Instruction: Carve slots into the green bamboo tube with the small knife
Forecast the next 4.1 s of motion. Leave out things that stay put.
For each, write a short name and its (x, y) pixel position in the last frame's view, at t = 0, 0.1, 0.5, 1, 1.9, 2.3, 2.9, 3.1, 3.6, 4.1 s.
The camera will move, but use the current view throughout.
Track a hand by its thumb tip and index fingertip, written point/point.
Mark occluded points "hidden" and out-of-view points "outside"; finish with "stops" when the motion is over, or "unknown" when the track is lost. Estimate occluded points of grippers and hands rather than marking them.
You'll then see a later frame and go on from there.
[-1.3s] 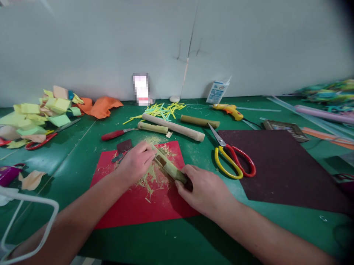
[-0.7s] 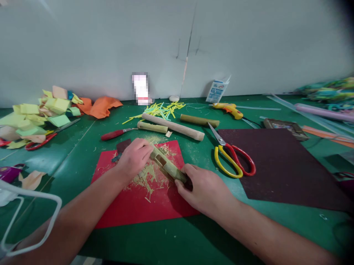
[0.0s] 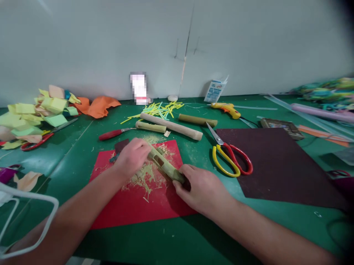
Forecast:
left hand: (150, 151)/(153, 154) (151, 151)/(153, 154) (151, 151)/(154, 153) (151, 151)/(153, 154) (152, 150)/(155, 152) (153, 152)/(155, 154) (153, 153)/(154, 156) (153, 152)/(154, 154) (154, 153)/(155, 156) (150, 148)/(154, 147)

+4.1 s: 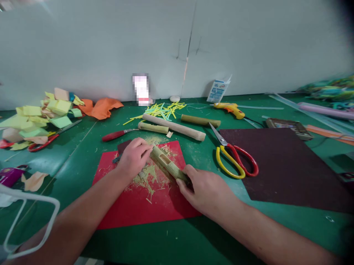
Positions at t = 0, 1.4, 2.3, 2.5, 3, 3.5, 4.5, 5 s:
small dark piece of sandpaper: hidden (142, 154) (140, 151) hidden hidden hidden (136, 149) (136, 149)
left hand: (151, 149)/(155, 148) (150, 149)/(153, 149) (152, 151)/(153, 153) (155, 154)/(158, 155) (155, 153)/(156, 155) (152, 150)/(154, 151) (146, 146)/(149, 146) (146, 146)/(149, 146)
right hand: (181, 179)/(186, 180) (179, 186)/(186, 182) (178, 187)/(186, 182) (177, 187)/(186, 182) (178, 186)/(186, 182) (179, 185)/(186, 181) (187, 174)/(194, 175) (185, 180)/(191, 176)

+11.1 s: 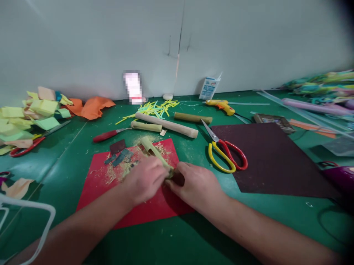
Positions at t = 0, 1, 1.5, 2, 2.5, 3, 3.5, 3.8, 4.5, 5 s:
green bamboo tube with carved slot: (157, 155) (156, 154) (156, 155) (146, 146) (156, 154) (155, 154) (156, 156) (157, 154) (156, 155) (157, 158)
small dark piece of sandpaper: hidden hidden (160, 158) (142, 158) (148, 158) (153, 157) (159, 157) (160, 160) hidden hidden
left hand: (165, 169)/(166, 172) (164, 167)/(166, 169) (161, 165)/(162, 168) (151, 153)/(155, 153) (159, 164)/(160, 165) (163, 169)/(164, 170) (161, 166)/(162, 168) (162, 168)/(163, 169) (162, 167)/(161, 171) (153, 156)/(153, 158)

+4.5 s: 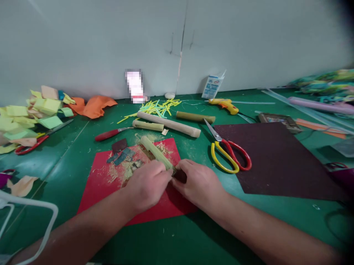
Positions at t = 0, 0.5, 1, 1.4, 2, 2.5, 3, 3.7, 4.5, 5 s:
left hand: (164, 167)/(163, 170) (154, 155)/(155, 157) (161, 164)/(162, 166) (162, 166)/(162, 170) (158, 161)/(157, 163) (164, 168)/(163, 170) (157, 159)/(157, 160) (149, 151)/(151, 151) (164, 171)/(163, 175) (164, 172)/(164, 175)

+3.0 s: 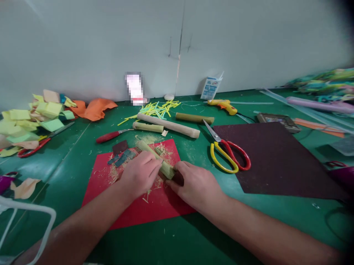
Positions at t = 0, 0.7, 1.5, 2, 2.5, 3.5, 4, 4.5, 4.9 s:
small dark piece of sandpaper: hidden (140, 157) hidden hidden hidden (159, 163) (137, 154) (139, 158) hidden
left hand: (157, 159)/(157, 161) (149, 152)/(151, 152) (164, 171)/(163, 175) (164, 172)/(164, 175) (164, 173)/(162, 178) (158, 164)/(159, 166) (149, 153)/(150, 155) (145, 150)/(146, 152) (164, 171)/(162, 175)

